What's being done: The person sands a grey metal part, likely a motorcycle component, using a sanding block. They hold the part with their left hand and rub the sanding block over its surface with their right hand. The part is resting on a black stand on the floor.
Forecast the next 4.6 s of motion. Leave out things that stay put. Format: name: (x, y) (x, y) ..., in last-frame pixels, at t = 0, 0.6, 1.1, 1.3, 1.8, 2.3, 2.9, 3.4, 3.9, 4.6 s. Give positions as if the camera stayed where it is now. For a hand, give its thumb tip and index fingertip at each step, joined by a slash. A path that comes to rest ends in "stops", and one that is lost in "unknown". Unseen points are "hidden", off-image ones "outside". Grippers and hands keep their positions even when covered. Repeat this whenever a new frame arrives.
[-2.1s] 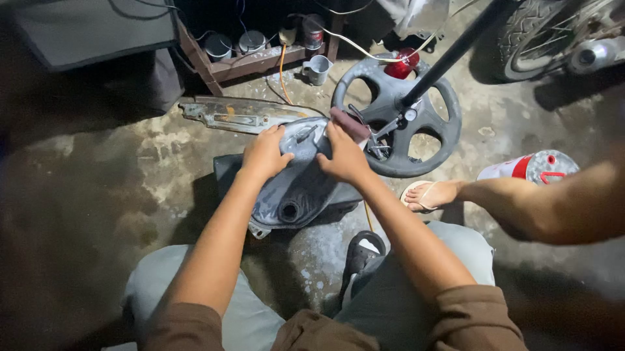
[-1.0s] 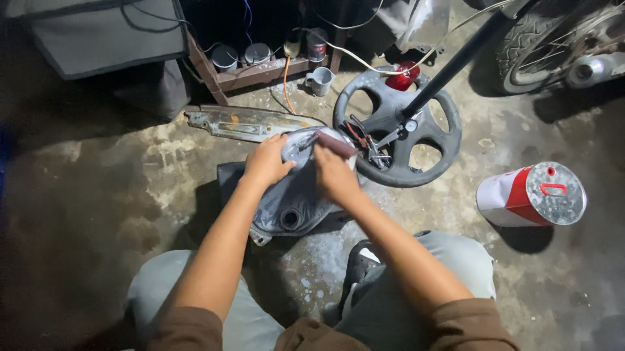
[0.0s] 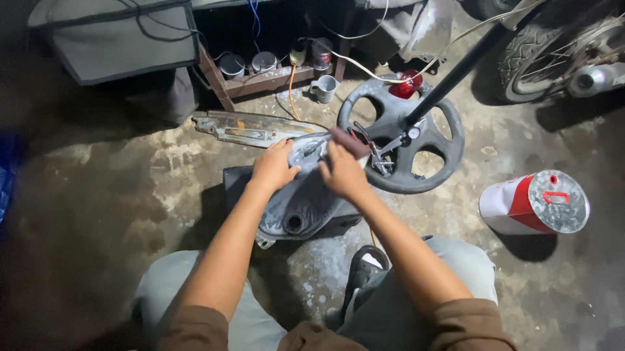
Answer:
maroon sanding block: (350, 143) (340, 151) (350, 144) (349, 140) (342, 152) (352, 142) (350, 136) (349, 147) (344, 157) (345, 146)
left hand: (297, 169)/(289, 142) (298, 170)/(289, 144) (299, 177)/(291, 141) (298, 175)/(291, 142) (297, 175)/(291, 142) (299, 175)/(292, 142) (353, 177)/(363, 150) unknown
right hand: (321, 165)/(331, 143) (311, 174)/(320, 149) (311, 175)/(332, 145) (313, 172)/(331, 141) (302, 189)/(323, 152) (318, 170)/(334, 142) (319, 166)/(331, 140) (315, 175)/(333, 146) (310, 182)/(329, 153) (312, 174)/(329, 147)

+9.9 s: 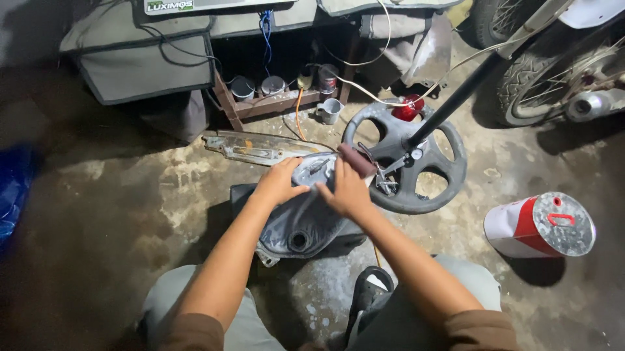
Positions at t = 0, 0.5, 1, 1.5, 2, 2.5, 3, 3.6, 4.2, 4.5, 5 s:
maroon sanding block: (356, 161) (343, 168) (359, 162) (346, 170) (353, 161) (356, 166) (347, 164) (348, 170) (356, 163) (357, 160) (344, 168)
right hand: (316, 187)/(338, 160) (309, 198)/(328, 168) (320, 185)/(340, 161) (311, 193)/(332, 167) (319, 184)/(336, 162) (316, 186)/(338, 164) (313, 187)/(333, 164) (310, 192)/(333, 167) (317, 186)/(338, 164) (319, 182)/(339, 161) (311, 190)/(330, 167)

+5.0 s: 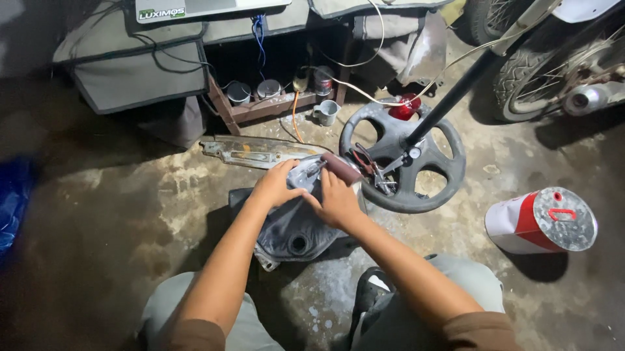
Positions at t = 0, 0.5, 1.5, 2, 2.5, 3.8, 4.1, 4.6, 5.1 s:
maroon sanding block: (341, 169) (357, 159) (353, 161) (349, 167) (343, 161) (341, 168) (350, 163) (340, 163) (355, 160)
right hand: (309, 192)/(327, 168) (319, 181)/(339, 159) (317, 184)/(335, 161) (312, 189)/(332, 165) (312, 188)/(330, 164) (307, 190)/(327, 167) (312, 186)/(330, 163) (309, 190)/(328, 165) (318, 186)/(336, 160)

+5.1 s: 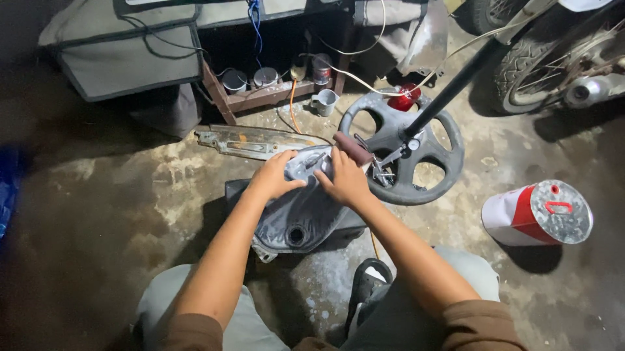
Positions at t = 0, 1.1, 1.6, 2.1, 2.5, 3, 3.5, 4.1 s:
maroon sanding block: (353, 149) (348, 145) (340, 156) (346, 147) (349, 146) (338, 156) (347, 146) (339, 151)
right hand: (315, 176)/(334, 150) (313, 169)/(330, 146) (305, 182)/(326, 154) (310, 172)/(329, 147) (314, 174)/(332, 147) (305, 184)/(324, 158) (312, 173)/(329, 148) (308, 179)/(324, 152)

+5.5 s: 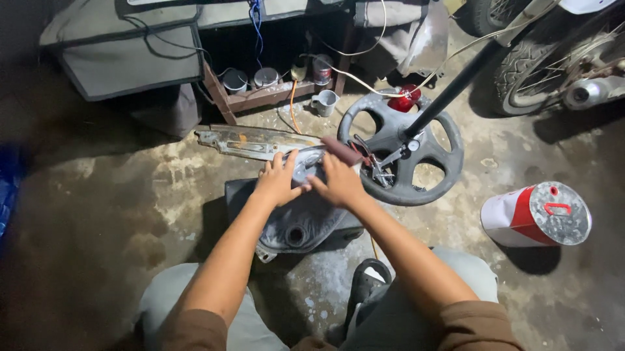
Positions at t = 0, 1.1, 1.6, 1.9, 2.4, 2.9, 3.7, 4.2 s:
right hand: (310, 181)/(324, 156) (310, 177)/(329, 152) (306, 186)/(326, 158) (306, 186)/(326, 159) (311, 177)/(329, 153) (306, 184)/(325, 158) (306, 184)/(325, 156) (315, 177)/(337, 152)

